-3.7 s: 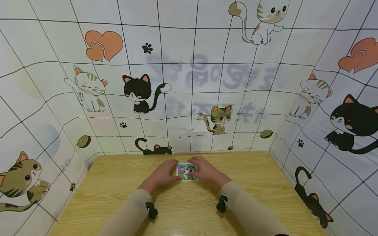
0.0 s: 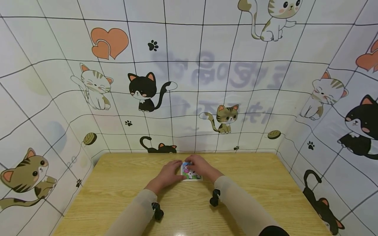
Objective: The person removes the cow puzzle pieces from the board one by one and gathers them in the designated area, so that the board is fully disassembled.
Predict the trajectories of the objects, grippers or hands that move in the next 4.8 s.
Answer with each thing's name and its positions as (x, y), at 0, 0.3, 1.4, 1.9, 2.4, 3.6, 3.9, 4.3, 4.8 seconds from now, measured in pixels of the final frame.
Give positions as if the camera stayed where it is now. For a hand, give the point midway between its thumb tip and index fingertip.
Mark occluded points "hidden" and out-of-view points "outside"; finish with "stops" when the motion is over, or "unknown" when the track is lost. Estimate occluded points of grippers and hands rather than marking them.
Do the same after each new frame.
blue and pink corner puzzle piece: (187, 165) (187, 164) (202, 161) (208, 159) (213, 161) (215, 164) stops
right hand: (188, 165) (189, 164) (204, 161) (211, 160) (215, 161) (217, 164) stops

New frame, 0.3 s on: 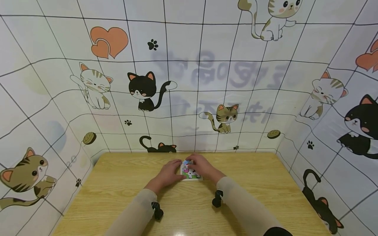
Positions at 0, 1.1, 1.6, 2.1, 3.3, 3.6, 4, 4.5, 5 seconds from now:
blue and pink corner puzzle piece: (187, 163) (201, 160) (208, 159) (212, 160) (214, 163) (214, 164) (214, 164) (214, 164) hidden
right hand: (189, 163) (204, 161) (210, 160) (215, 161) (217, 164) (217, 165) (217, 165) (217, 164) (207, 162)

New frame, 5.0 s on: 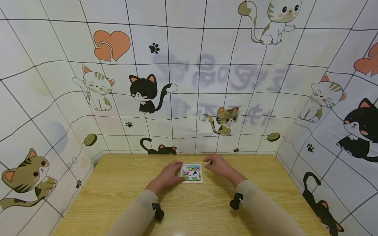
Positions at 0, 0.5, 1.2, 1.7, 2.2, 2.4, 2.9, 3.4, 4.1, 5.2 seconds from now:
blue and yellow edge puzzle piece: (192, 168) (192, 168) (191, 166) (192, 167) (191, 166) (191, 166) (191, 167) (192, 166) (193, 165) (198, 161)
right hand: (207, 164) (196, 167) (190, 169) (191, 171) (191, 171) (190, 171) (191, 169) (191, 168) (192, 167) (198, 163)

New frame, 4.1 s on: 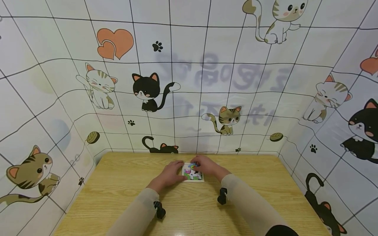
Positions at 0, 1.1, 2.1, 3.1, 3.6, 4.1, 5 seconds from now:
blue and yellow edge puzzle piece: (194, 165) (199, 160) (212, 160) (225, 159) (227, 160) (226, 163) (223, 167)
right hand: (193, 166) (200, 162) (213, 161) (227, 161) (229, 161) (228, 165) (227, 167)

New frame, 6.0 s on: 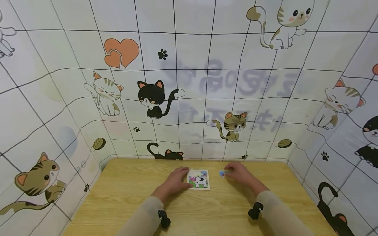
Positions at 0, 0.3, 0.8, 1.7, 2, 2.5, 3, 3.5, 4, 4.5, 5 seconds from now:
right hand: (226, 173) (218, 174) (208, 177) (205, 176) (205, 177) (205, 177) (205, 177) (204, 174) (205, 174) (207, 174) (212, 173)

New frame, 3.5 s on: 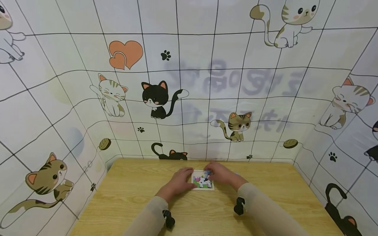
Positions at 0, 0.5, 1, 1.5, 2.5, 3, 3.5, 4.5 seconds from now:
blue corner puzzle piece: (209, 172) (209, 172) (210, 172) (215, 172) (234, 168) (242, 168) (247, 168) (246, 175)
right hand: (208, 174) (209, 174) (211, 175) (217, 174) (235, 169) (244, 169) (249, 170) (247, 176)

